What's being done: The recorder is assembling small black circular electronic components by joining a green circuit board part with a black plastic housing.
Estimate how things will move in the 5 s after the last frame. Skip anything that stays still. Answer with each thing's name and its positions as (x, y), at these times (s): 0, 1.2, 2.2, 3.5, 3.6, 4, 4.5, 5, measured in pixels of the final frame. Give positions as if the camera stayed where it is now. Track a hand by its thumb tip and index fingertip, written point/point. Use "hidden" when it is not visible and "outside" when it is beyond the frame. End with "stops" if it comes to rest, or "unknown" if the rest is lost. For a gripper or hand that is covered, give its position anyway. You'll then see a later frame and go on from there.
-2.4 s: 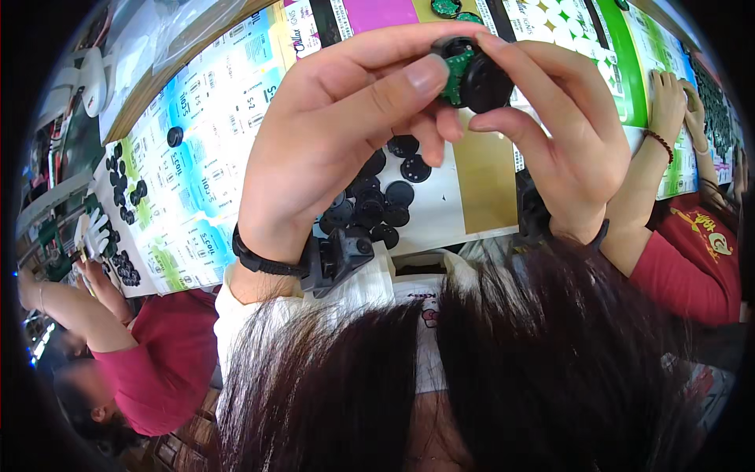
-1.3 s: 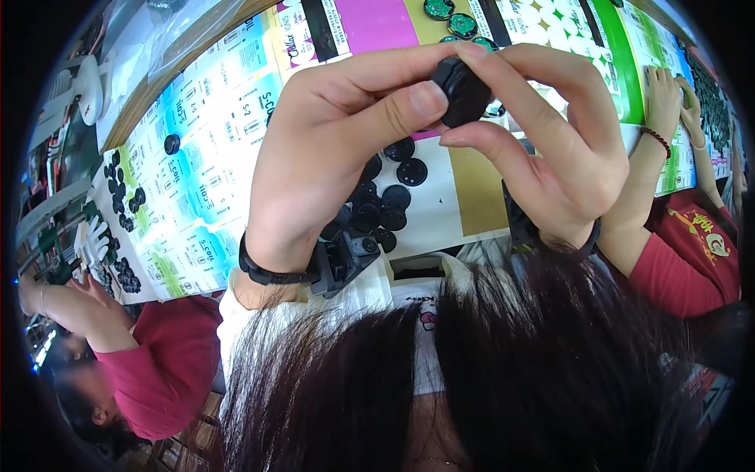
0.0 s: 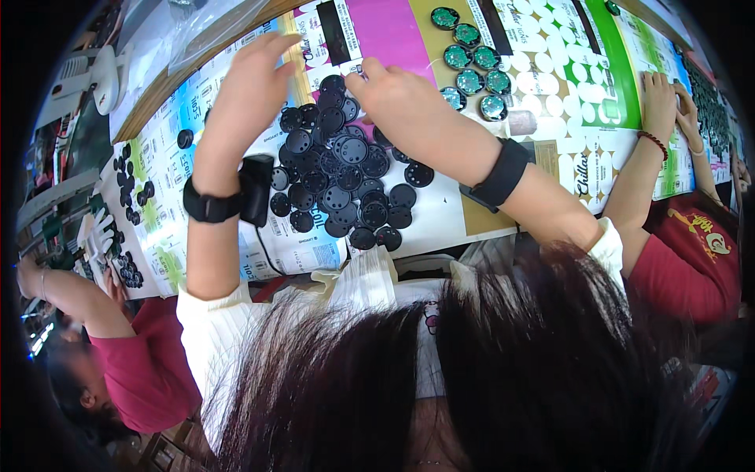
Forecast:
black housing with green circuit board: (444, 18) (434, 64) (451, 83) (463, 100) (462, 101) (439, 106) (250, 131) (238, 148)
round black plastic cover: hidden (482, 51) (477, 80) (477, 105) (476, 106) (449, 108) hidden hidden
left hand: (286, 63)/(296, 33) (433, 83)/(434, 34) (448, 73)/(452, 58) (441, 96)/(466, 65) (441, 95)/(464, 63) (435, 110)/(438, 73) (248, 128)/(256, 108) (271, 112)/(273, 83)
right hand: (373, 107)/(362, 90) (464, 71)/(473, 43) (489, 102)/(491, 59) (475, 128)/(482, 63) (476, 126)/(482, 64) (453, 133)/(456, 71) (379, 130)/(375, 103) (412, 139)/(394, 127)

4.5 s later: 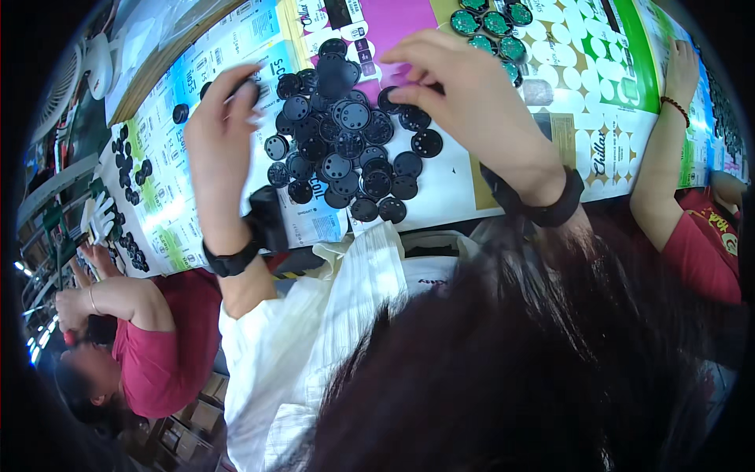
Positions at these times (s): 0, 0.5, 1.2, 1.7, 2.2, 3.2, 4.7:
black housing with green circuit board: (244, 91) (230, 112) (213, 143) stops
black housing with green circuit board: (465, 22) (465, 22) (481, 30) (464, 48) (490, 59) (549, 96) hidden
round black plastic cover: (414, 117) (416, 103) (562, 82) (537, 77) (519, 73) (528, 89) hidden
round black plastic cover: hidden hidden (446, 82) hidden hidden hidden (428, 107)
left hand: (248, 89)/(258, 67) (275, 71)/(278, 39) (480, 40)/(481, 29) (459, 25)/(464, 31) (485, 63)/(476, 31) (486, 85)/(506, 40) (241, 53)/(249, 28)
right hand: (398, 92)/(394, 62) (435, 105)/(415, 90) (562, 87)/(555, 54) (539, 85)/(542, 40) (515, 96)/(524, 37) (505, 121)/(531, 44) (447, 116)/(422, 89)

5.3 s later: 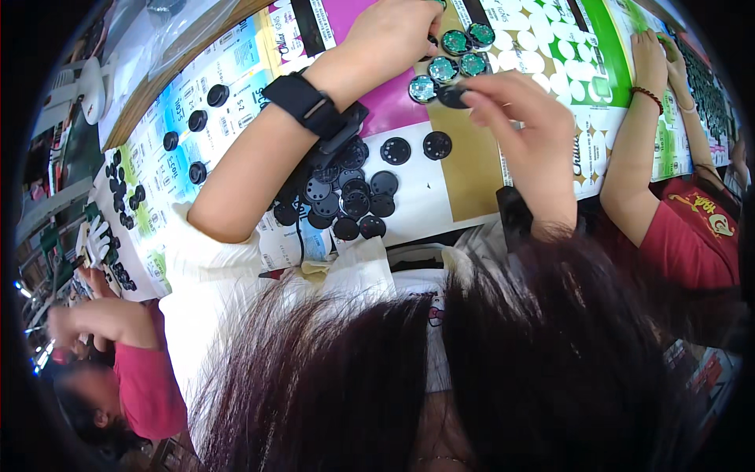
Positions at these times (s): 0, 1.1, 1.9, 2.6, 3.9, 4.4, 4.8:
black housing with green circuit board: (434, 21) (456, 81) (463, 100) (461, 100) hidden (249, 67) (249, 67)
round black plastic cover: (455, 96) (481, 97) (483, 102) (486, 100) hidden hidden hidden
black housing with green circuit board: (422, 88) (422, 88) (422, 88) (422, 88) (422, 88) (425, 85) (458, 121)
round black plastic cover: (438, 145) (438, 145) (438, 145) (438, 145) (436, 151) (455, 124) (475, 108)
left hand: (431, 38)/(427, 29) (462, 94)/(451, 56) (441, 105)/(467, 62) (454, 105)/(475, 64) (258, 65)/(262, 40) (426, 87)/(420, 68) (454, 104)/(466, 81)
right hand: (478, 101)/(470, 80) (482, 128)/(480, 64) (473, 134)/(494, 69) (472, 131)/(502, 68) (445, 158)/(429, 134) (473, 132)/(458, 109) (490, 117)/(487, 77)

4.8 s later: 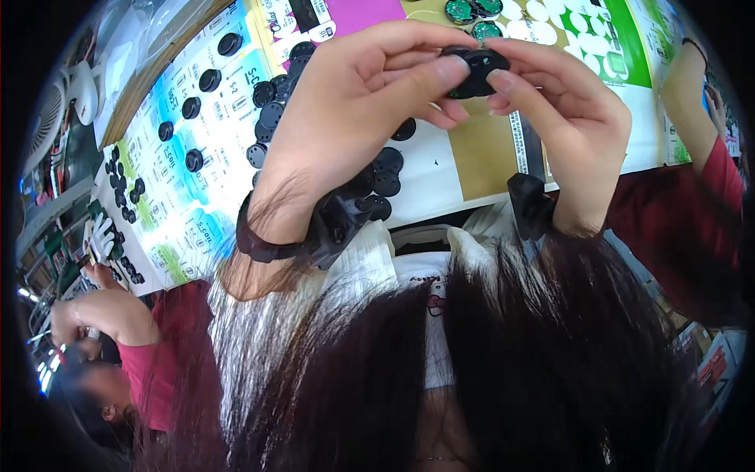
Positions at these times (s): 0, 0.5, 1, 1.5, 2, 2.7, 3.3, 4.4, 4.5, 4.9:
black housing with green circuit board: (454, 68) (456, 64) (470, 66) (474, 76) (483, 87) (430, 83) hidden (247, 20) stops
round black plastic cover: (481, 71) (490, 63) (499, 69) (501, 86) (500, 94) (432, 63) hidden hidden hidden hidden
black housing with green circuit board: outside outside outside outside outside outside outside (447, 54) (441, 54) (458, 71)
round black plastic cover: (402, 127) (402, 127) (402, 127) (402, 127) hidden hidden (398, 113) (485, 58) (483, 57) (496, 73)
left hand: (455, 65)/(468, 42) (449, 71)/(463, 38) (460, 76)/(473, 42) (444, 79)/(475, 46) (470, 84)/(486, 47) (438, 77)/(454, 50) (293, 12)/outside (441, 67)/(449, 23) (436, 64)/(442, 18) (438, 68)/(449, 15)
right hand: (499, 82)/(493, 38) (474, 99)/(502, 19) (488, 100)/(499, 17) (496, 121)/(519, 38) (498, 131)/(505, 52) (443, 97)/(443, 43) (412, 138)/(390, 121) (496, 79)/(493, 25) (484, 89)/(484, 25) (484, 107)/(497, 29)

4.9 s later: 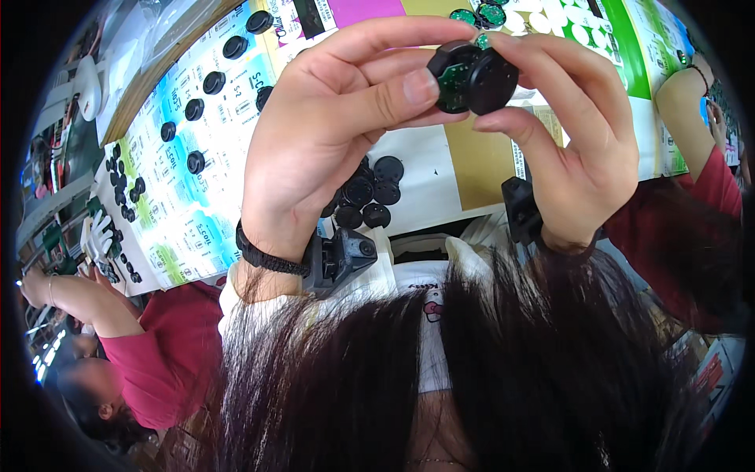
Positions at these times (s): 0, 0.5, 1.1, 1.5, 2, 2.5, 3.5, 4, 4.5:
black housing with green circuit board: (453, 78) (465, 80) (467, 82) (450, 86) (434, 99) (315, 80) (191, 90) stops
round black plastic cover: (492, 80) (485, 89) (484, 89) (469, 91) (435, 79) hidden hidden hidden hidden
black housing with green circuit board: (457, 52) (457, 52) (457, 52) (457, 52) (457, 52) (457, 52) (462, 43) (458, 99) (472, 101)
round black plastic cover: hidden hidden hidden hidden hidden hidden (459, 128) (490, 112) (501, 104)
left hand: (435, 75)/(449, 25) (439, 87)/(461, 32) (453, 83)/(468, 37) (460, 96)/(464, 46) (419, 88)/(436, 56) (200, 85)/(194, 63) (461, 56)/(448, 34) (473, 114)/(482, 74) (468, 102)/(485, 67)
right hand: (482, 113)/(493, 38) (485, 124)/(499, 52) (484, 121)/(492, 52) (471, 114)/(478, 44) (446, 98)/(434, 45) (411, 177)/(378, 165) (480, 140)/(460, 119) (501, 117)/(505, 67) (475, 135)/(496, 59)

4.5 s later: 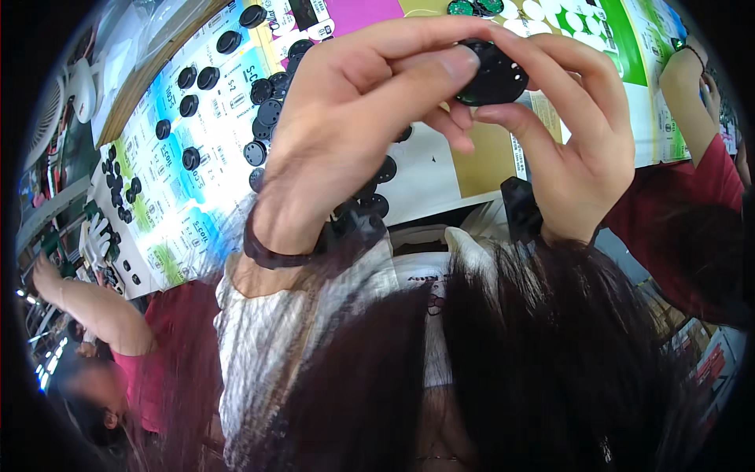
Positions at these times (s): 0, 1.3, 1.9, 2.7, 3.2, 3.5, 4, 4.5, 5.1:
round black plastic cover: (500, 76) (479, 87) hidden hidden hidden hidden hidden hidden hidden
black housing with green circuit board: (461, 8) (461, 8) (461, 8) (472, 3) (486, 43) (486, 49) (477, 60) (490, 62) (456, 90)
round black plastic cover: (401, 132) (401, 132) (401, 132) (432, 131) (527, 59) (518, 64) (513, 65) (519, 73) (458, 78)
left hand: (467, 71)/(483, 41) (442, 86)/(447, 36) outside outside (459, 45)/(466, 20) (469, 61)/(472, 35) (432, 26)/(458, 18) (461, 40)/(487, 26) (449, 83)/(463, 55)
right hand: (476, 109)/(493, 30) (461, 96)/(467, 12) (417, 113)/(412, 71) (443, 134)/(432, 118) (525, 71)/(531, 57) (505, 74)/(517, 34) (486, 88)/(494, 24) (483, 93)/(498, 27) (476, 91)/(482, 37)

